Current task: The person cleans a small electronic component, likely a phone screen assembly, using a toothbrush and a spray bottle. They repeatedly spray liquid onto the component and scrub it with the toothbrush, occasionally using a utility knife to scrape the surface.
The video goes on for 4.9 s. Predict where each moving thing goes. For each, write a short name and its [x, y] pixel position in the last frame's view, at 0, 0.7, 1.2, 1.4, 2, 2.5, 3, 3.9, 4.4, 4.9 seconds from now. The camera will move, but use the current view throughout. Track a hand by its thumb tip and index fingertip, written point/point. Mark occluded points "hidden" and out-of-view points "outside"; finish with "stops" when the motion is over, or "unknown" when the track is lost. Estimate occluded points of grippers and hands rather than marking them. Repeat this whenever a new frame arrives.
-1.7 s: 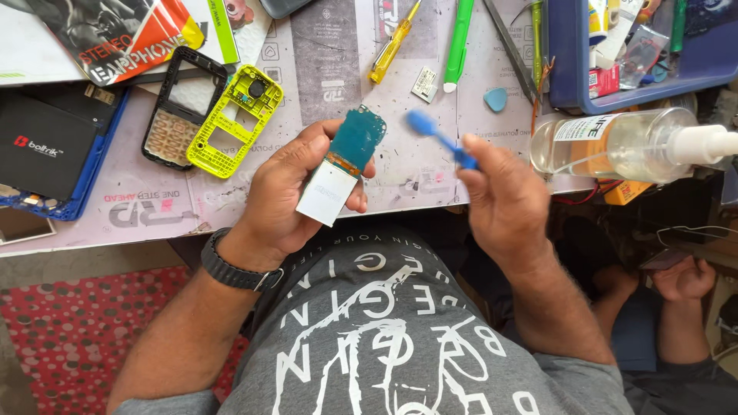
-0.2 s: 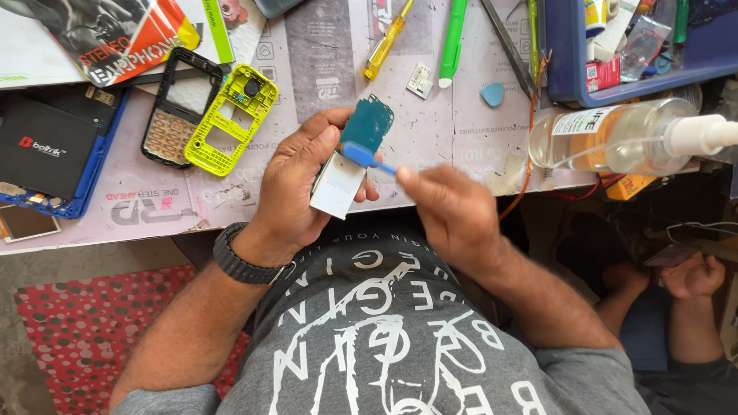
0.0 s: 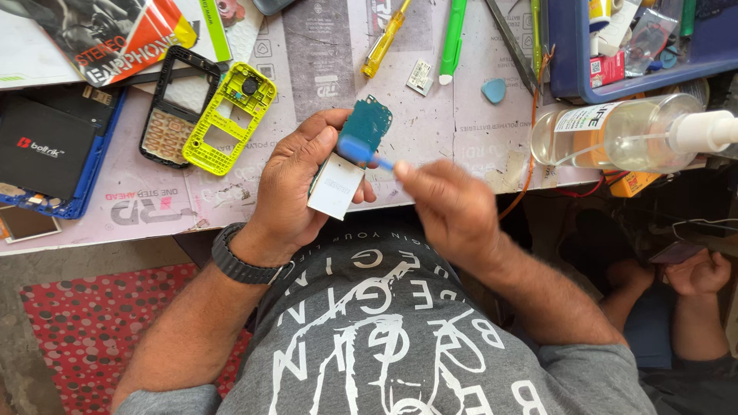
blue toothbrush: [395, 169] [391, 167] [403, 178] [410, 174] [404, 183] [399, 181] [398, 178] [387, 199] [396, 186] [403, 179]
right hand: [412, 190]/[398, 169] [409, 189]/[399, 168] [423, 187]/[411, 163] [431, 181]/[421, 159] [418, 196]/[405, 174] [413, 193]/[402, 170] [418, 191]/[406, 168] [408, 215]/[394, 192] [413, 206]/[402, 185] [418, 195]/[408, 172]

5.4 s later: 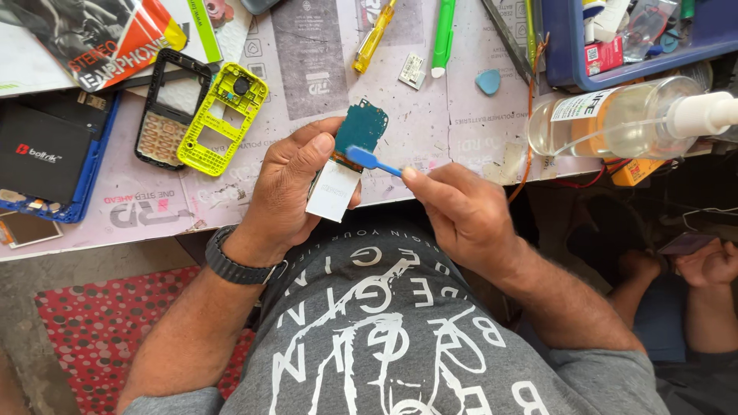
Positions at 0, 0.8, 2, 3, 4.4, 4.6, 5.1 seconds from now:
teal circuit board with white screen: [347, 161] [352, 168] [350, 165] [343, 163] [328, 161] stops
blue toothbrush: [405, 175] [394, 178] [388, 178] [399, 180] [448, 143] [394, 175] [387, 157]
left hand: [324, 139]/[358, 123] [323, 140]/[361, 130] [318, 138]/[354, 129] [314, 141]/[349, 127] [294, 135]/[335, 130] [300, 136]/[339, 133] [303, 139]/[339, 138]
right hand: [418, 191]/[404, 167] [412, 188]/[400, 163] [401, 190]/[394, 167] [413, 193]/[405, 171] [441, 162]/[448, 129] [414, 191]/[398, 164] [411, 178]/[391, 151]

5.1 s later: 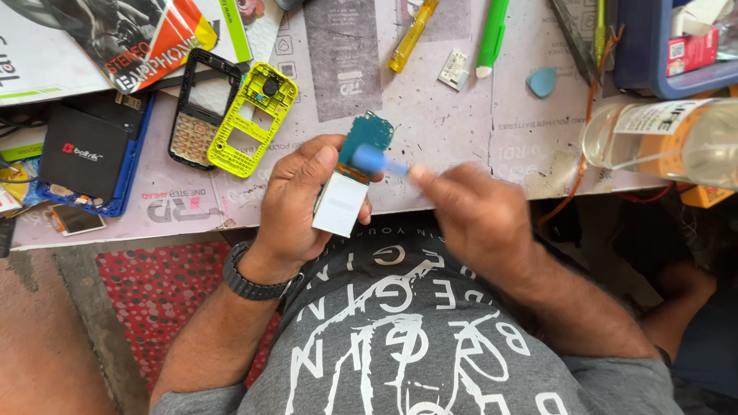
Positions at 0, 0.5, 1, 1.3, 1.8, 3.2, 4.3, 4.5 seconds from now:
teal circuit board with white screen: [353, 175] [351, 177] [349, 176] [349, 179] [345, 185] [348, 178] [365, 164] [366, 170]
blue toothbrush: [411, 174] [473, 163] [473, 153] [475, 153] [497, 150] [536, 102] stops
clear spray bottle: [666, 141] [666, 141] [666, 141] [666, 141] [666, 141] [558, 169] [517, 192] [502, 210]
left hand: [322, 152]/[361, 148] [318, 152]/[361, 146] [316, 150]/[361, 144] [316, 151]/[362, 144] [313, 154]/[356, 147] [317, 152]/[364, 145] [331, 138]/[378, 130] [334, 141]/[380, 133]
right hand: [436, 194]/[415, 170] [477, 176]/[481, 153] [473, 170]/[478, 146] [477, 164]/[482, 146] [516, 181]/[526, 174] [500, 203]/[610, 127] [481, 214]/[579, 155] [471, 229]/[547, 150]

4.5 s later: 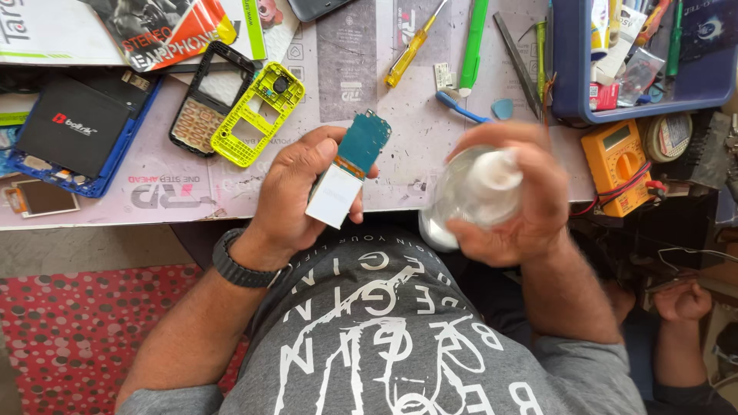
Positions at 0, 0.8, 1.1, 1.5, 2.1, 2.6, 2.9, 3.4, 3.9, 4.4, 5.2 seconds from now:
teal circuit board with white screen: [349, 169] [373, 186] [374, 187] [374, 188] [375, 186] [374, 185] [373, 187] [336, 131] [356, 160] [357, 164] [363, 168]
blue toothbrush: [475, 116] [475, 116] [475, 116] [475, 116] [475, 116] [475, 116] [475, 116] [475, 116] [497, 120] [424, 172] [415, 188]
clear spray bottle: [470, 196] [416, 199] [418, 199] [418, 201] [422, 201] [417, 210] [422, 206] [667, 178] [641, 181] stops
left hand: [324, 140]/[362, 139] [355, 161]/[384, 158] [353, 160]/[387, 157] [354, 160]/[387, 159] [354, 157]/[387, 159] [351, 155]/[389, 159] [351, 158]/[387, 162] [300, 106]/[342, 117] [326, 136]/[361, 129] [333, 140]/[369, 130] [341, 140]/[376, 133]
right hand: [443, 218]/[508, 138] [401, 218]/[406, 152] [402, 212]/[412, 149] [400, 215]/[407, 153] [407, 221]/[418, 154] [403, 227]/[407, 162] [411, 224]/[430, 164] [652, 170]/outside [508, 150]/[520, 138] [437, 202]/[433, 174] [429, 202]/[419, 179]

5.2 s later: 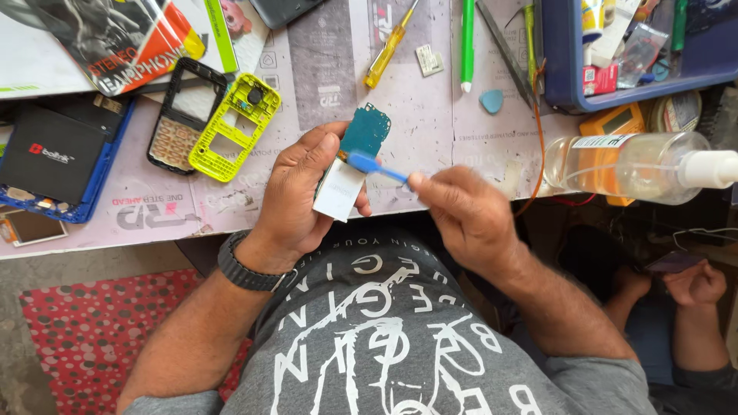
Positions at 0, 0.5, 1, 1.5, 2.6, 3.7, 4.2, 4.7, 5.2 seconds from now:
teal circuit board with white screen: [352, 163] [354, 164] [373, 186] [370, 164] [354, 161] stops
blue toothbrush: [405, 180] [413, 168] [444, 102] [441, 83] [397, 173] [395, 177] [406, 187] [403, 177] [387, 176]
left hand: [327, 135]/[363, 125] [329, 137]/[364, 127] [354, 153]/[389, 161] [373, 206]/[347, 145] [352, 179]/[333, 135] [354, 179]/[334, 146] stops
right hand: [422, 193]/[409, 171] [430, 183]/[418, 159] [422, 141]/[410, 116] [413, 127]/[409, 119] [411, 206]/[391, 168] [414, 196]/[396, 162] [418, 206]/[398, 172] [419, 207]/[401, 172] [415, 200]/[394, 167]

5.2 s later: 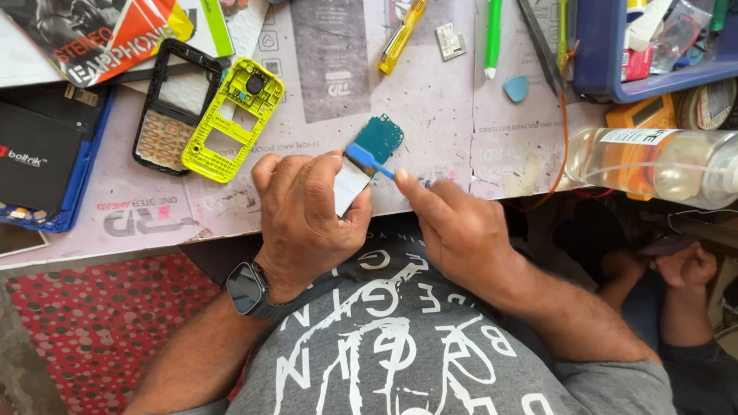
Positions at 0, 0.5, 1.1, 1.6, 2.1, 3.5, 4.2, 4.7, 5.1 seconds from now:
teal circuit board with white screen: [361, 163] [364, 164] [364, 165] [364, 170] [367, 172] [370, 179] stops
blue toothbrush: [397, 179] [391, 174] [414, 198] [415, 191] [448, 143] [441, 145] stops
dark grey keypad phone: hidden hidden hidden hidden hidden [534, 108] [495, 130] [486, 125] [500, 122]
left hand: [361, 184]/[342, 158] [362, 183]/[343, 156] [364, 184]/[344, 156] [361, 187]/[341, 159] [367, 195]/[343, 164] [375, 200]/[341, 182] [370, 199]/[339, 184] stops
right hand: [427, 207]/[407, 173] [426, 202]/[407, 166] [415, 205]/[396, 172] [422, 211]/[408, 177] [456, 174]/[452, 136] [515, 163]/[544, 67] [507, 175]/[499, 83] [498, 159]/[489, 83] [508, 158]/[501, 79]

